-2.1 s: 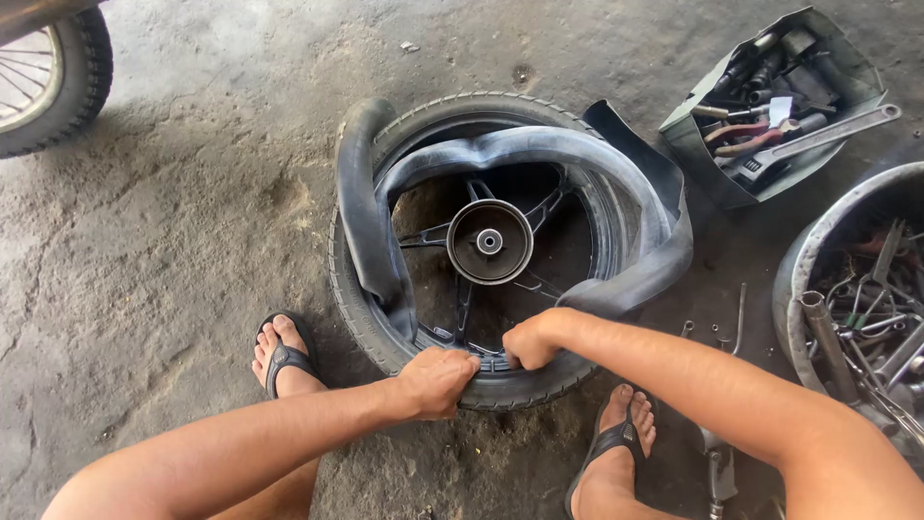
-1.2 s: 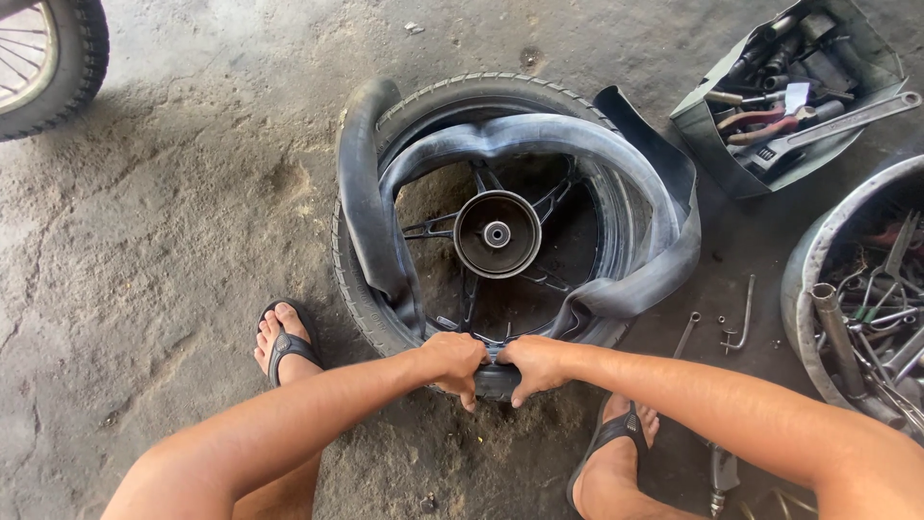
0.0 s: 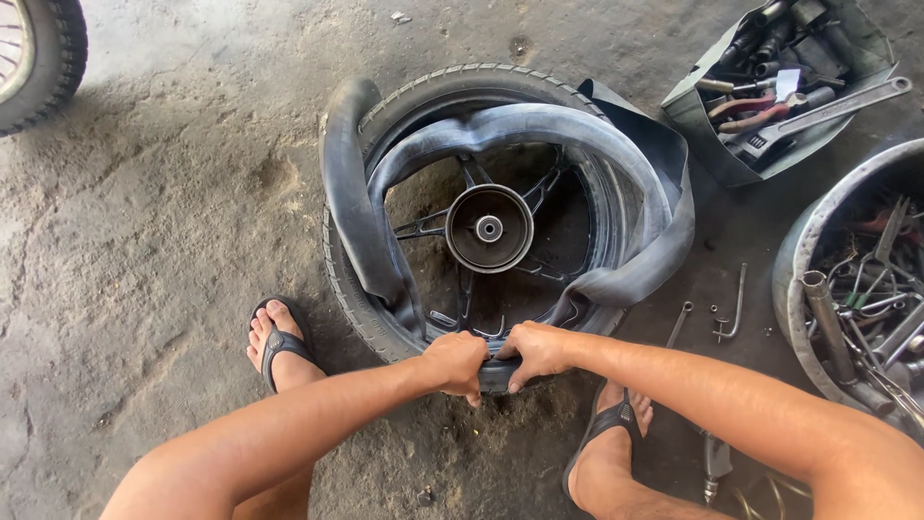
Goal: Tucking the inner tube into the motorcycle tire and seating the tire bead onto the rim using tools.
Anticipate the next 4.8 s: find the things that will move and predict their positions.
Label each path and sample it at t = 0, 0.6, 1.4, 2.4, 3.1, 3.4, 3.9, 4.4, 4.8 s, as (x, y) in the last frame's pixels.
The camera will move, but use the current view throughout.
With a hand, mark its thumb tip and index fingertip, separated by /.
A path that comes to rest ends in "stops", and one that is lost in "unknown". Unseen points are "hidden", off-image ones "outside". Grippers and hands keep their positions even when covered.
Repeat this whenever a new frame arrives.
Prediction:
blue-gray inner tube: (549, 123) (547, 122) (546, 121) (547, 127) (543, 126) (546, 125) (577, 172) (587, 228) (579, 231)
black rubber liner strip: (653, 142) (653, 142) (653, 142) (653, 142) (653, 142) (653, 142) (583, 370) (491, 408) (466, 413)
left hand: (476, 407)/(471, 378) (468, 385)/(476, 367) (466, 395)/(476, 371) (458, 396)/(475, 363) (456, 395)/(469, 368) (444, 387)/(458, 359) (370, 297)/(374, 292) (379, 263)/(419, 249) (417, 374)/(444, 344)
right hand: (510, 398)/(502, 368) (504, 349)/(502, 349) (492, 376)/(496, 350) (486, 361)/(490, 343) (483, 359)/(486, 346) (486, 355)/(487, 340) (573, 369)/(597, 333) (517, 412)/(540, 398) (498, 442)/(507, 431)

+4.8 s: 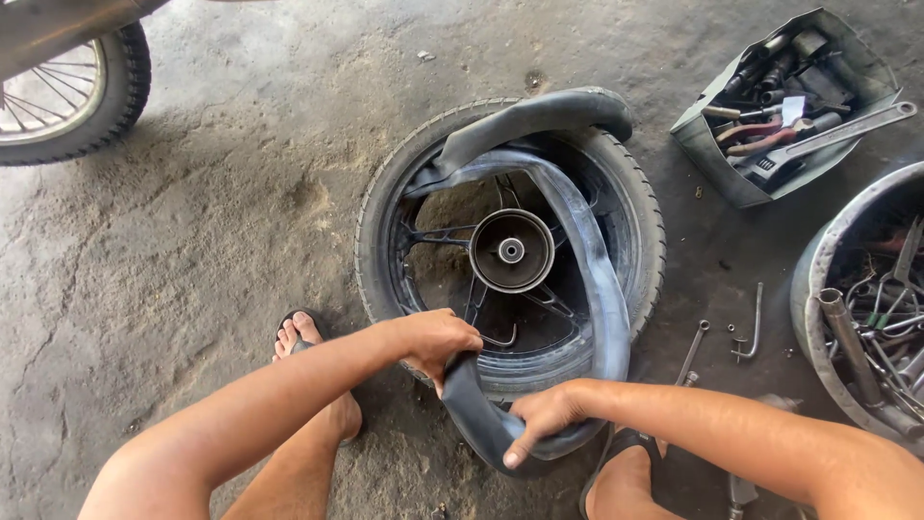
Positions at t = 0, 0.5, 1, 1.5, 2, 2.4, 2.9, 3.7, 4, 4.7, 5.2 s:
blue-gray inner tube: (592, 253) (608, 262) (614, 246) (613, 261) (647, 276) (650, 267) (686, 226) (655, 193) (654, 185) (640, 175) (643, 165)
black rubber liner strip: (484, 426) (537, 419) (553, 361) (614, 394) (689, 325) (716, 279) (662, 278) (673, 254) (667, 246) (597, 331) (673, 275)
left hand: (435, 391)/(461, 361) (441, 387)/(477, 350) (507, 389)/(517, 329) (526, 411)/(549, 351) (585, 392)/(603, 332) (620, 332)/(617, 319) (698, 293)/(678, 244) (663, 210)/(648, 179) (673, 227)/(664, 211) (530, 368)/(527, 336) (474, 361)/(473, 339)
right hand: (514, 461)/(524, 452) (566, 438)/(561, 431) (598, 369)/(560, 317) (694, 329)/(698, 363) (712, 295)/(712, 297) (870, 206)/(756, 222) (746, 202)/(698, 214) (746, 211)/(699, 212) (764, 190)/(690, 188) (581, 256)/(582, 231) (552, 319)/(530, 300)

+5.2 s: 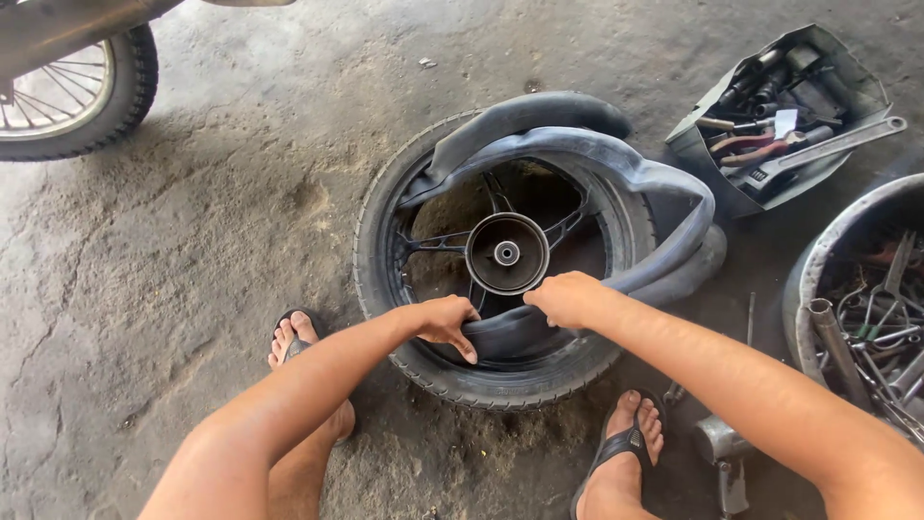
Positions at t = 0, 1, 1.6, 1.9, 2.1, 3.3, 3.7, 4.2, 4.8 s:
black rubber liner strip: (671, 282) (661, 280) (658, 285) (651, 292) (656, 288) stops
left hand: (474, 363)/(474, 342) (489, 415)/(496, 373) (494, 418)/(492, 382) (496, 416)/(494, 379) (469, 418)/(496, 364) (449, 412)/(477, 373) (450, 410)/(464, 378) (421, 400)/(447, 371) (419, 396)/(462, 361)
right hand: (551, 323)/(530, 304) (529, 334)/(522, 327) (519, 360)/(518, 358) (517, 372)/(515, 370) (516, 375)/(517, 372) (510, 384)/(501, 372) (515, 404)/(496, 378) (507, 416)/(499, 388) (503, 413)/(491, 376)

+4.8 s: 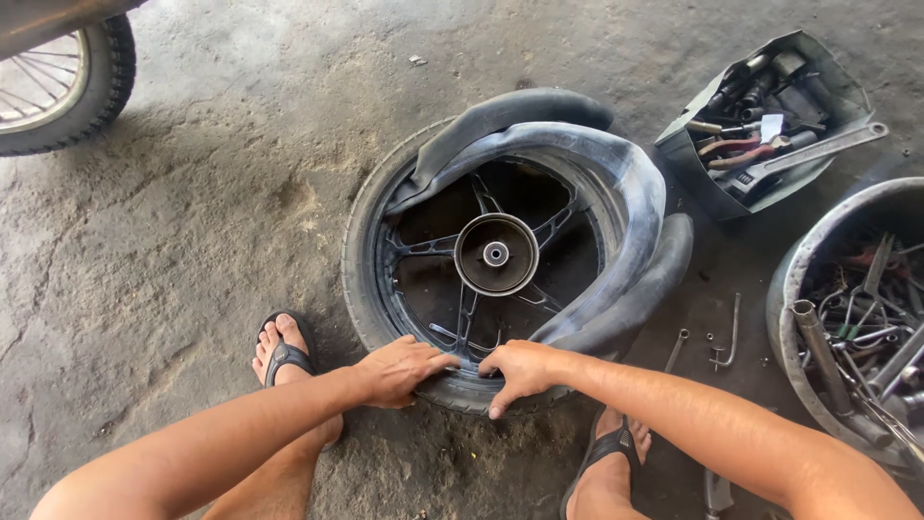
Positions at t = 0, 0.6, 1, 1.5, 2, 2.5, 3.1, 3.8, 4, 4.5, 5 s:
blue-gray inner tube: (632, 166) (632, 248) (607, 324) (596, 337) (605, 315) (605, 309) (623, 303) (621, 307) (620, 311) (611, 301) (618, 288)
black rubber liner strip: (650, 285) (530, 387) (472, 413) (487, 432) (526, 404) (555, 411) (480, 357) (482, 378) (483, 375) (641, 309) (641, 309)
left hand: (409, 399)/(452, 363) (359, 299)/(375, 299) (386, 294)/(393, 287) (446, 409)/(433, 423) (491, 387)/(506, 400) (485, 372)/(497, 402) (441, 388)/(449, 368) (424, 400)/(436, 377) (420, 411)/(437, 376) (433, 412)/(447, 382) (383, 377)/(435, 336)
right hand: (493, 416)/(481, 378) (563, 379)/(575, 338) (505, 429)/(521, 402) (473, 392)/(495, 416) (506, 376)/(487, 373) (523, 407)/(508, 396) (547, 389)/(522, 341) (482, 389)/(482, 365) (479, 368)/(479, 359) (467, 377)/(463, 382) (458, 359)/(461, 356)

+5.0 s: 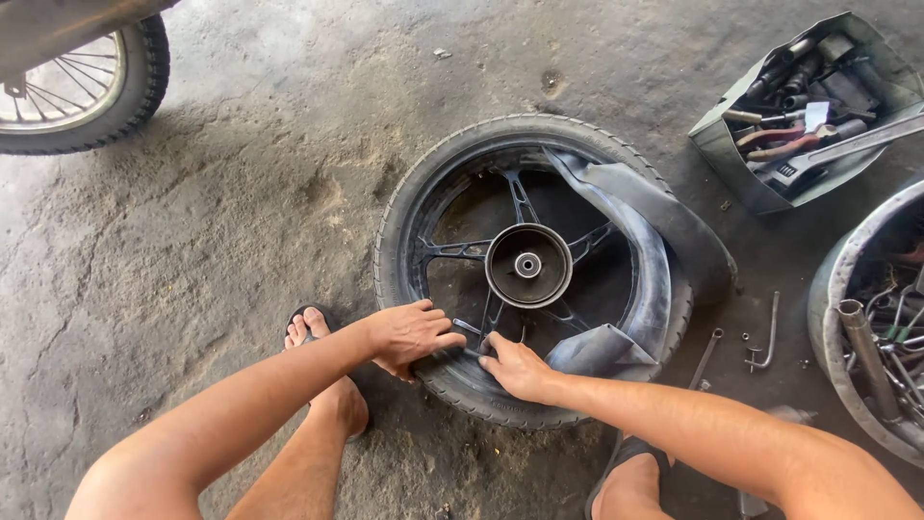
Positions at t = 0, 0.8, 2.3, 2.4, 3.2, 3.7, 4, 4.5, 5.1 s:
motorcycle wheel with tire: (528, 269) (537, 273) (542, 276) (542, 277) (539, 280) (543, 280) (536, 280) stops
blue-gray inner tube: (651, 296) (663, 297) (651, 317) (651, 321) (639, 328) (646, 325) (567, 371) (535, 380) (544, 329)
black rubber liner strip: (676, 231) (676, 231) (676, 231) (676, 231) (676, 231) (676, 231) (676, 231) (655, 430) (632, 396)
left hand: (406, 378)/(459, 338) (431, 404)/(463, 372) (390, 336)/(437, 307) (403, 365)/(462, 329) (455, 419)/(492, 347) (441, 400)/(491, 362) (422, 349)/(445, 346) (414, 314)/(426, 308) (641, 432)/(648, 407)
right hand: (481, 362)/(484, 358) (511, 394)/(521, 391) (605, 423)/(594, 377) (605, 409)/(593, 376) (511, 384)/(517, 345) (513, 380)/(509, 352) (599, 341)/(589, 328) (636, 412)/(594, 379) (615, 353)/(605, 334)

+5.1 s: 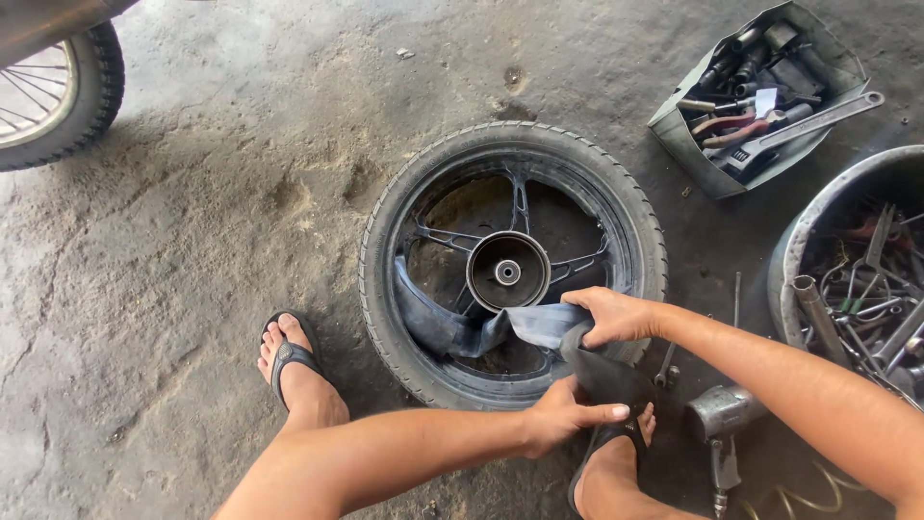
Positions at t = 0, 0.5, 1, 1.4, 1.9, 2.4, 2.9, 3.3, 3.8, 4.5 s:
motorcycle wheel with tire: (510, 273) (510, 273) (514, 278) (489, 252) (471, 242) (463, 238) (469, 237) (468, 240) (472, 240) (475, 236)
blue-gray inner tube: (520, 324) (514, 331) (513, 337) (477, 303) (449, 294) (445, 306) (449, 307) (449, 311) (451, 297) (408, 285)
black rubber liner strip: (603, 376) (490, 362) (473, 354) (437, 313) (404, 293) (402, 294) (408, 292) (405, 293) (421, 293) (367, 280)
left hand: (618, 414)/(622, 391) (400, 362)/(414, 338) (483, 401)/(493, 386) (414, 358)/(418, 353) (488, 405)/(471, 366) (482, 401)/(474, 365) (481, 399)/(476, 364) (476, 398)/(481, 365) (471, 395)/(471, 376) (399, 335)/(399, 324)
right hand: (588, 342)/(579, 324) (586, 381)/(558, 338) (576, 378)/(564, 346) (539, 359)/(537, 332) (493, 345)/(492, 326) (515, 357)/(503, 343) (504, 349)/(510, 344) (476, 317)/(470, 320) (461, 310)/(467, 307) (454, 295)/(452, 295)

